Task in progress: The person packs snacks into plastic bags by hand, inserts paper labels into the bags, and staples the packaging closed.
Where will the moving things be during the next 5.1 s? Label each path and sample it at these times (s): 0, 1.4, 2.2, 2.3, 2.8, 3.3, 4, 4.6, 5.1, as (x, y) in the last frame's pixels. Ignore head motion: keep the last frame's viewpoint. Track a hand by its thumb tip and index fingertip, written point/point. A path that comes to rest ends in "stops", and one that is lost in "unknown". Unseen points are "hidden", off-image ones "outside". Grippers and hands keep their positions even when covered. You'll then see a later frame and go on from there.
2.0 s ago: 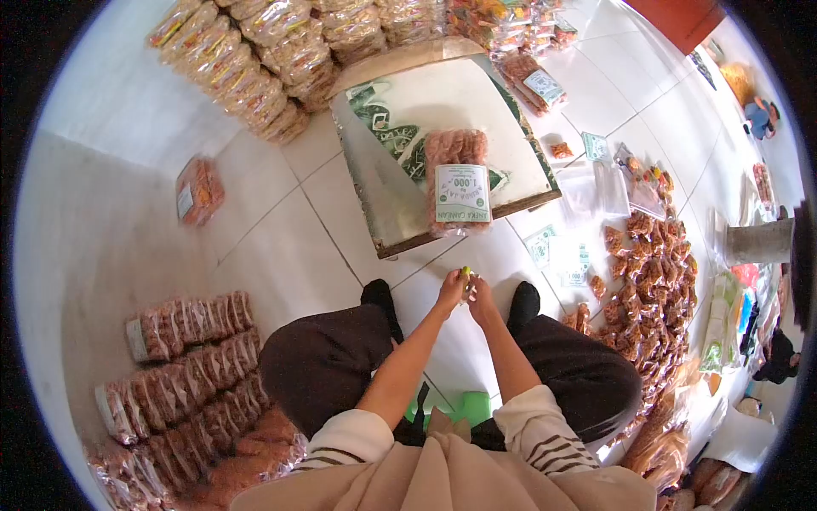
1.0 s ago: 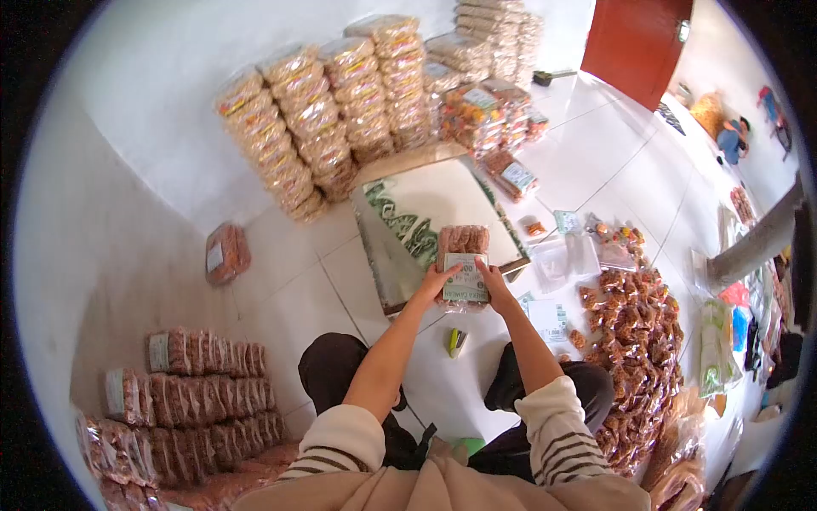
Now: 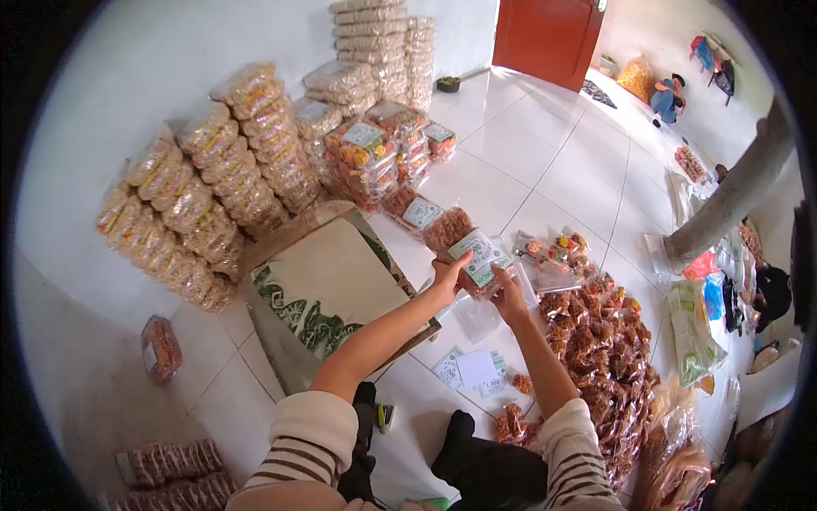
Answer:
labeled pack of brown snacks: (467, 252) (416, 204) stops
clear plastic bag: (477, 318) (477, 318) (477, 318) (477, 318) (477, 318) (482, 298) (469, 295) (298, 354) (307, 359)
left hand: (469, 251)/(459, 252) (438, 238)/(432, 223) (469, 410)/(471, 390) (474, 398)/(473, 381) (475, 323)/(478, 307) (492, 313)/(490, 309) (417, 270)/(437, 264) (259, 302)/(253, 296) (285, 327)/(282, 316)
right hand: (495, 267)/(494, 263) (440, 262)/(437, 260) (516, 390)/(523, 381) (517, 387)/(522, 381) (483, 326)/(492, 310) (501, 316)/(501, 311) (534, 308)/(524, 309) (331, 313)/(343, 281) (334, 321)/(343, 316)

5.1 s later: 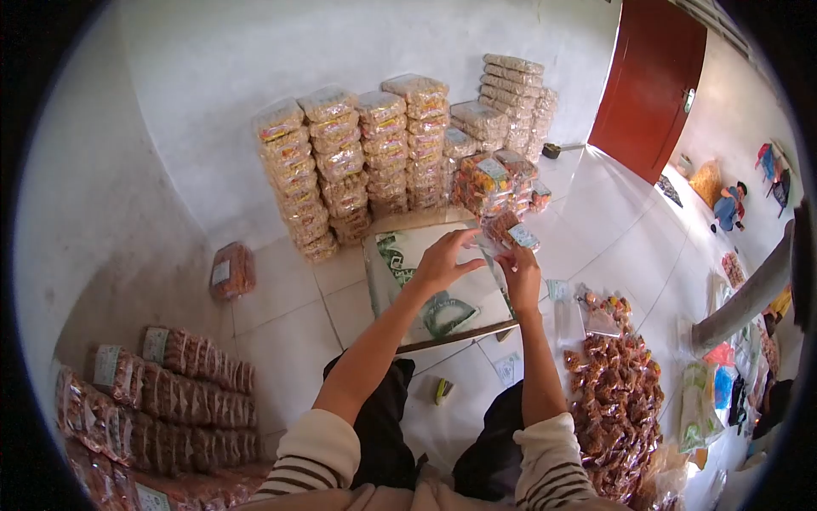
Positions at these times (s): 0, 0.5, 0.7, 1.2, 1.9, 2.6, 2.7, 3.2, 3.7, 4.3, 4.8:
clear plastic bag: (466, 281) (456, 294) (453, 291) (447, 296) (439, 294) (448, 300) stops
bunch of small brown snack packets: hidden hidden hidden hidden hidden hidden hidden hidden hidden (585, 403) (572, 392)
left hand: (476, 247)/(475, 241) (463, 267)/(460, 257) (455, 261)/(456, 256) (445, 257)/(446, 252) (439, 258)/(439, 246) (434, 291)/(439, 282) (431, 306)/(436, 296) (504, 321)/(499, 296) (581, 386)/(587, 357) (578, 406)/(577, 396) (578, 380)/(576, 394)
right hand: (499, 259)/(506, 257) (477, 262)/(485, 262) (479, 261)/(482, 261) (464, 265)/(466, 262) (451, 267)/(446, 261) (476, 291)/(467, 280) (473, 305)/(463, 298) (519, 334)/(524, 323) (628, 463)/(626, 461) (589, 415)/(602, 401) (579, 398)/(587, 387)

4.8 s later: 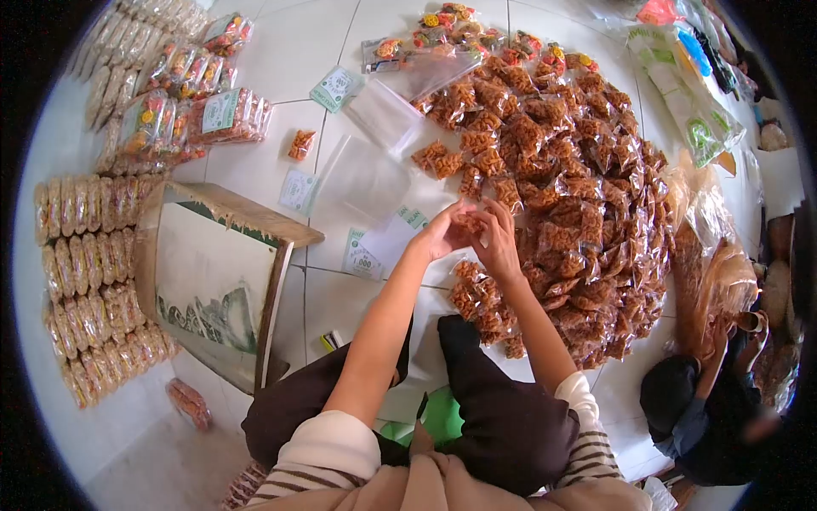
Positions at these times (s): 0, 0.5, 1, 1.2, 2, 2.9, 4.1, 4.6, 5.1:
clear plastic bag: (225, 300) (225, 300) (225, 300) (225, 300) (225, 300) (225, 300) (207, 312) (202, 322) (194, 319)
bunch of small brown snack packets: (467, 227) (454, 220) (456, 229) (457, 229) (257, 429) (201, 363) (233, 345) stops
left hand: (463, 198)/(482, 212) (448, 191)/(447, 176) (451, 204)/(441, 194) (453, 204)/(443, 194) (163, 419)/(200, 350) (174, 356)/(181, 334) (218, 344)/(221, 338) (216, 350)/(216, 346) (212, 346)/(204, 348)
right hand: (485, 231)/(481, 211) (510, 201)/(522, 181) (497, 217)/(496, 200) (498, 221)/(488, 198) (298, 448)/(234, 439) (212, 377)/(180, 356) (240, 357)/(228, 331) (245, 356)/(225, 332) (244, 363)/(223, 338)

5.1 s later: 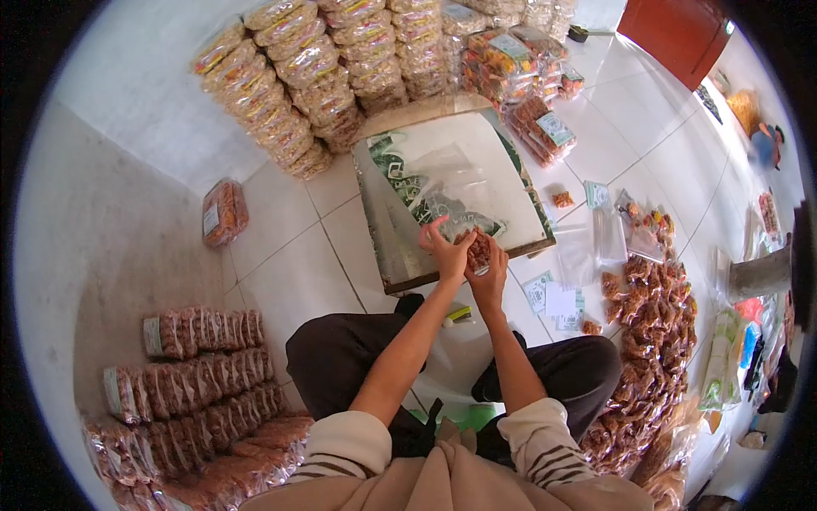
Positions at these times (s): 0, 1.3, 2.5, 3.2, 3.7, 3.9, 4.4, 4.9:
clear plastic bag: (453, 194) (456, 191) (448, 208) (468, 220) (469, 223) (474, 226) (471, 219) (471, 210)
bunch of small brown snack packets: (477, 250) (486, 240) (476, 227) (481, 228) (475, 225) (476, 213) (468, 181) (462, 186)
left hand: (465, 227)/(455, 219) (464, 230)/(461, 228) (487, 237)/(483, 228) (465, 239)/(474, 239) (481, 245)/(467, 238) (472, 258)/(470, 259) (464, 269)/(463, 269) (454, 173)/(438, 180)
right hand: (464, 263)/(490, 236) (479, 251)/(505, 229) (474, 248)/(496, 221) (472, 240)/(496, 218) (466, 235)/(487, 210) (468, 218)/(484, 197) (486, 175)/(473, 164) (453, 194)/(475, 173)

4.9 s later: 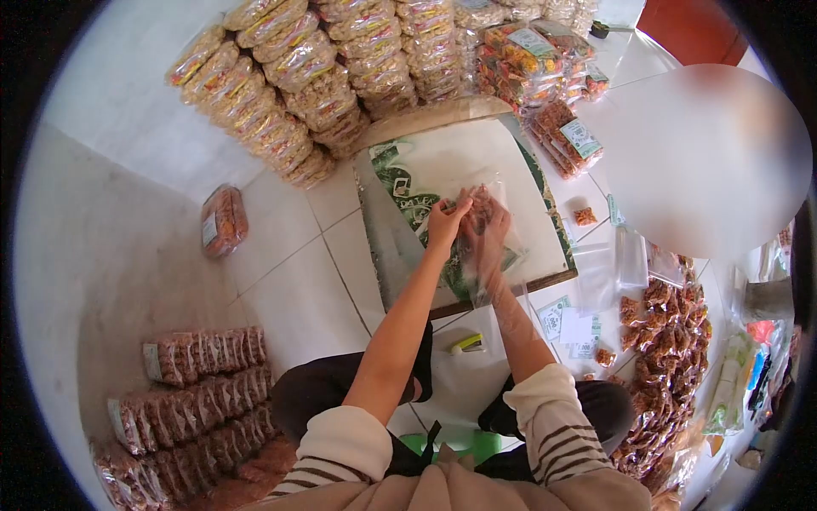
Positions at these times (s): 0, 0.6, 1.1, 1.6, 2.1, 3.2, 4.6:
bunch of small brown snack packets: (477, 208) (465, 204) (450, 208) (487, 220) stops
bunch of small brown snack packets: hidden hidden hidden (623, 373) (607, 357) (656, 344) (524, 368)
left hand: (469, 196)/(450, 201) (472, 203)/(464, 188) (465, 203)/(461, 196) (637, 339)/(647, 326) (606, 360)/(605, 346) (642, 341)/(653, 318) (524, 336)/(540, 315)
right hand: (466, 220)/(493, 196) (461, 223)/(482, 193) (514, 358)/(514, 332) (646, 398)/(649, 392) (602, 372)/(617, 358) (660, 349)/(674, 342) (514, 369)/(533, 360)

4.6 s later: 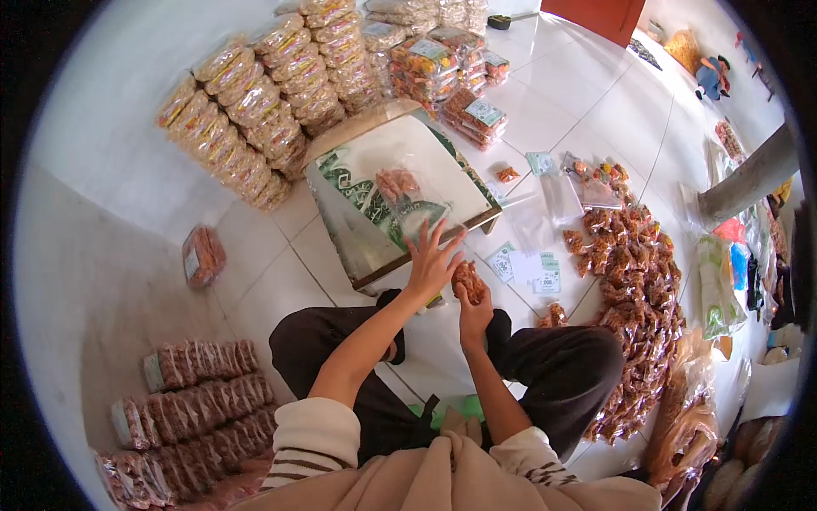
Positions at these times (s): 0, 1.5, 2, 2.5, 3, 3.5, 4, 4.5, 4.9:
clear plastic bag: (411, 207) (412, 200) (429, 207) (429, 211) (429, 208) (430, 208) (425, 203) stops
bunch of small brown snack packets: (468, 281) (439, 217) (437, 212) (427, 210) (425, 203) (423, 198) (417, 188) stops
left hand: (459, 255)/(465, 232) (445, 225)/(451, 212) (397, 179)/(384, 165) (399, 191)/(393, 193) (403, 192)/(397, 196) (405, 218)/(397, 198) (408, 226)/(397, 193) (412, 195)/(394, 188) (409, 184)/(384, 179)
right hand: (460, 284)/(477, 278) (432, 223)/(437, 203) (428, 214)/(437, 200) (421, 215)/(427, 203) (416, 204)/(423, 193) (417, 210)/(431, 189) (409, 201)/(425, 187) (416, 202)/(417, 194) (422, 201)/(423, 186)

